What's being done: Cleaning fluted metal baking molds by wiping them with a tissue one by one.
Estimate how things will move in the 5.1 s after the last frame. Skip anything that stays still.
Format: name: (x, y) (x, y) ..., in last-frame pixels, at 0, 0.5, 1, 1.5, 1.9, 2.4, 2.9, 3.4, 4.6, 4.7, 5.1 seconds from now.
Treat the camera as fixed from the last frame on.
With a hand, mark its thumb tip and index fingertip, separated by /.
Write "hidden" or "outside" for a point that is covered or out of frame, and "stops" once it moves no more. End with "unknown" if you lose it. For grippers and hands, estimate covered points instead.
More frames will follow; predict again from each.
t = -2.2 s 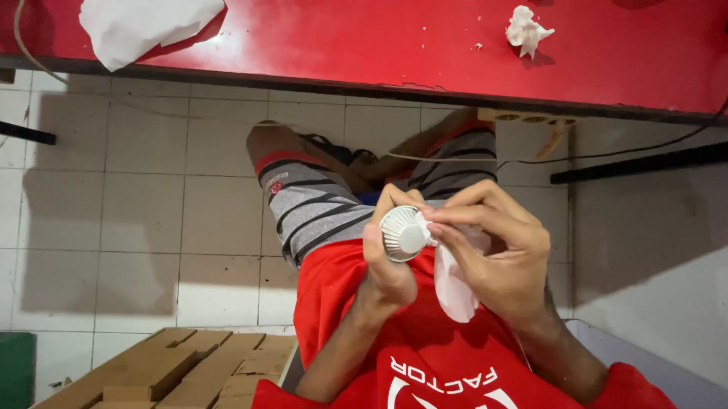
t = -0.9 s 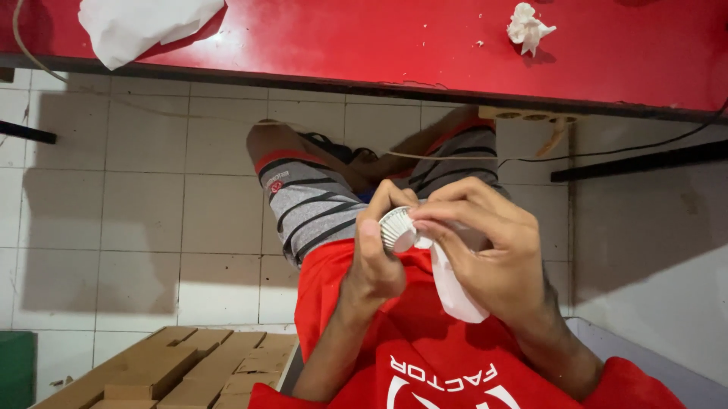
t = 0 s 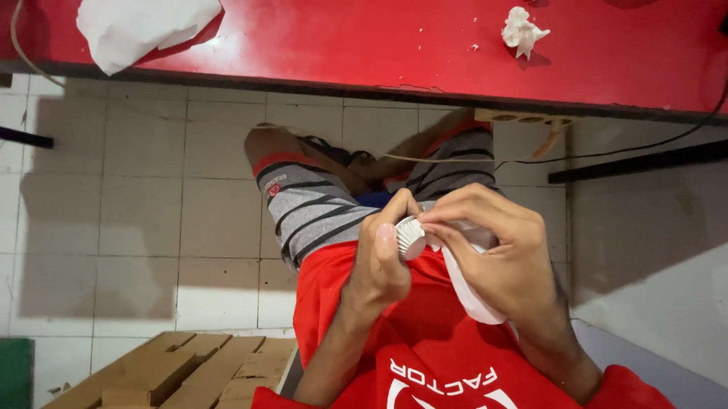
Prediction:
fluted metal baking mold: (408, 239) (410, 234) (408, 229) (414, 231) (414, 236) (416, 233) (423, 233) (420, 233) (418, 220) (417, 217) (415, 214)
white tissue with twisted tip: (469, 286) (467, 274) (449, 275) (461, 273) (457, 274) (462, 273) (467, 275) (469, 276) (466, 274) (466, 275) (469, 281)
left hand: (387, 221)/(418, 236) (393, 215)/(416, 232) (389, 213)/(418, 227) (400, 231)/(422, 226) (402, 221)/(411, 235) (401, 217)/(416, 236) (410, 214)/(419, 235) (411, 214)/(420, 231) (418, 218)/(436, 210) (419, 220)/(435, 213) (399, 206)/(425, 208)

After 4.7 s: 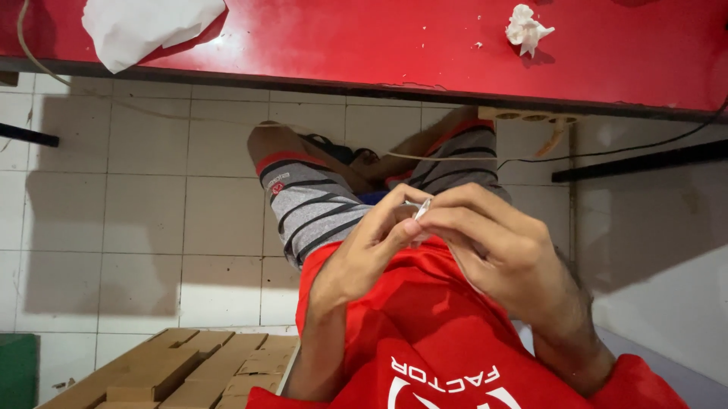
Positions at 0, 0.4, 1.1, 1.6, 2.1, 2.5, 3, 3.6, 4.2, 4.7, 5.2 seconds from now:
fluted metal baking mold: (420, 216) (417, 213) (405, 193) (403, 189) (403, 193) (409, 196) (412, 201) (433, 200) (429, 203) (421, 197) (432, 208)
white tissue with twisted tip: (469, 275) (471, 281) (462, 272) (443, 269) (441, 270) (457, 252) (462, 256) (469, 250) (482, 257) (481, 264) (479, 256)
left hand: (422, 220)/(438, 212) (402, 205)/(428, 207) (391, 196)/(414, 186) (394, 204)/(405, 170) (391, 214)/(406, 172) (390, 210)/(423, 170) (386, 217)/(426, 178) (416, 223)/(423, 165) (441, 225)/(424, 162) (427, 225)/(417, 155) (425, 235)/(440, 173)
right hand: (432, 227)/(418, 221) (430, 222)/(422, 219) (427, 222)/(425, 213) (416, 216)/(413, 205) (420, 228)/(420, 216) (438, 205)/(440, 199) (442, 215)/(448, 207) (460, 197)/(465, 196) (462, 213)/(462, 206) (464, 220)/(450, 220) (467, 196)/(471, 195)

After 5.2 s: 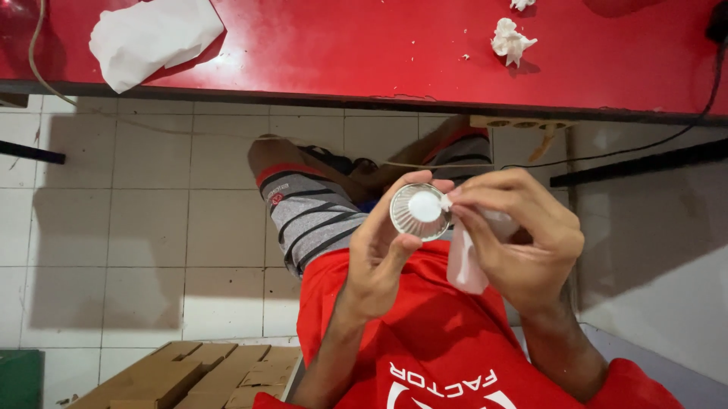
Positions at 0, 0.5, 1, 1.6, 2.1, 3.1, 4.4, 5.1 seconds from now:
fluted metal baking mold: (420, 211) (416, 213) (409, 216) (421, 211) (408, 207) (433, 226) (425, 219) (431, 231)
white tissue with twisted tip: (466, 257) (474, 267) (475, 273) (463, 261) (457, 266) (486, 277) (490, 271) (481, 272)
left hand: (413, 238)/(428, 179) (400, 233)/(432, 184) (383, 227)/(433, 201) (399, 231)/(413, 172) (378, 223)/(408, 176) (409, 240)/(439, 200) (401, 235)/(431, 189) (408, 251)/(435, 203)
right hand: (453, 199)/(456, 198) (449, 221)/(451, 216) (441, 234)/(439, 229) (447, 203)/(453, 198) (436, 211)/(442, 206) (455, 218)/(458, 210) (463, 212)/(469, 209) (454, 216)/(457, 208)

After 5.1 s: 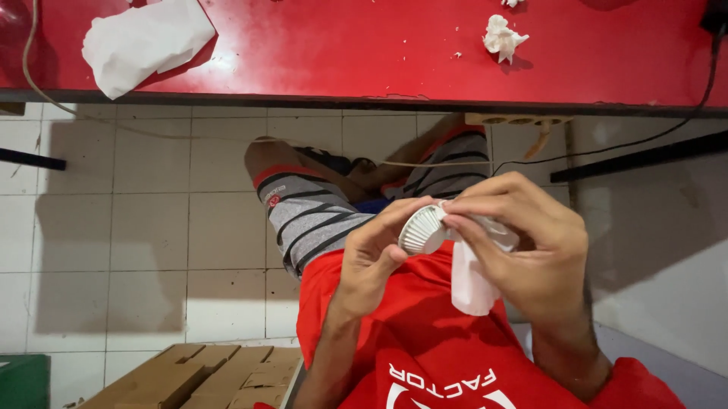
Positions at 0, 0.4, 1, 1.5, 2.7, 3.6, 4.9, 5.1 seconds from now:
fluted metal baking mold: (423, 231) (416, 229) (401, 225) (397, 218) (390, 210) (387, 210) (386, 210) (378, 208)
white tissue with twisted tip: (472, 272) (483, 284) (472, 286) (464, 274) (462, 292) (448, 277) (436, 281) (442, 283)
left hand: (400, 251)/(427, 202) (395, 248)/(421, 199) (377, 247)/(404, 200) (376, 242)/(395, 191) (365, 231)/(385, 184) (366, 238)/(377, 187) (370, 241)/(370, 186) (363, 240)/(362, 184)
right hand: (444, 215)/(447, 207) (447, 224)/(449, 222) (434, 228)/(434, 229) (432, 215)/(437, 210) (421, 239)/(424, 235) (418, 220)/(415, 212) (417, 220)/(423, 217) (424, 224)/(430, 221)

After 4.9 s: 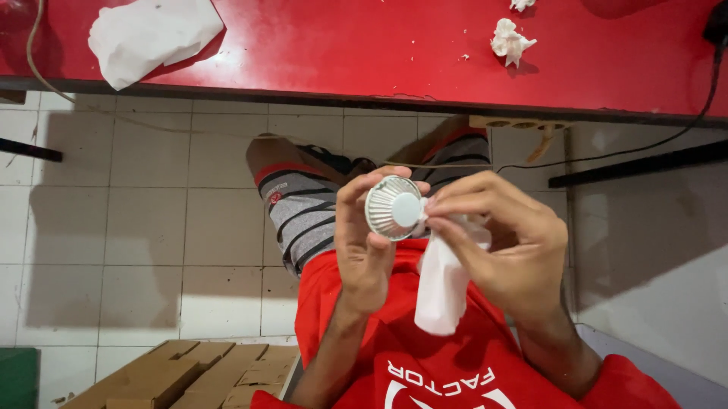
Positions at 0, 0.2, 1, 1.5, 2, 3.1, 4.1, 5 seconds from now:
fluted metal baking mold: (395, 208) (386, 206) (392, 206) (398, 208) (395, 171) (391, 113) (389, 56) (401, 28)
white tissue with twisted tip: (442, 279) (449, 281) (456, 289) (452, 258) (451, 249) (422, 192) (409, 113) (427, 91)
left hand: (378, 238)/(379, 183) (371, 237)/(370, 181) (375, 236)/(378, 181) (379, 238)/(384, 182) (401, 206)/(366, 136) (393, 153)/(376, 75) (412, 110)/(362, 15) (305, 259)/(328, 223)
right hand: (425, 218)/(431, 215) (432, 223)/(438, 219) (426, 233)/(427, 231) (439, 197)/(446, 199) (449, 192)/(458, 185) (422, 122)/(425, 110) (399, 87)/(412, 47) (410, 68)/(425, 19)

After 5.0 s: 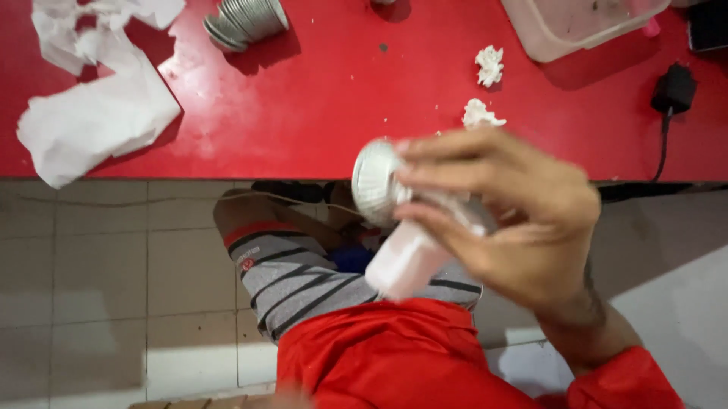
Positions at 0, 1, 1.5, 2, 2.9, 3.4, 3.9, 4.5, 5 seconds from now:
fluted metal baking mold: (380, 183) (338, 185) (344, 184) (347, 137) (340, 134) (348, 131) (349, 131) (353, 125) (355, 134)
white tissue with twisted tip: (412, 252) (384, 271) (397, 251) (376, 190) (361, 186) (377, 179) (376, 191) (371, 182) (371, 196)
left hand: (287, 387)/(309, 335) (349, 220)/(325, 155) (351, 215)/(328, 157) (358, 156)/(338, 111) (351, 155)/(333, 108) (362, 153)/(341, 106) (357, 151)/(339, 103) (365, 150)/(342, 99) (370, 159)/(348, 109)
right hand: (391, 219)/(405, 181) (371, 209)/(347, 194) (365, 195)/(349, 174) (360, 141)/(359, 134) (343, 138)/(345, 131) (356, 134)/(358, 128) (355, 139)/(357, 134) (364, 133)/(366, 124) (374, 147)/(372, 135)

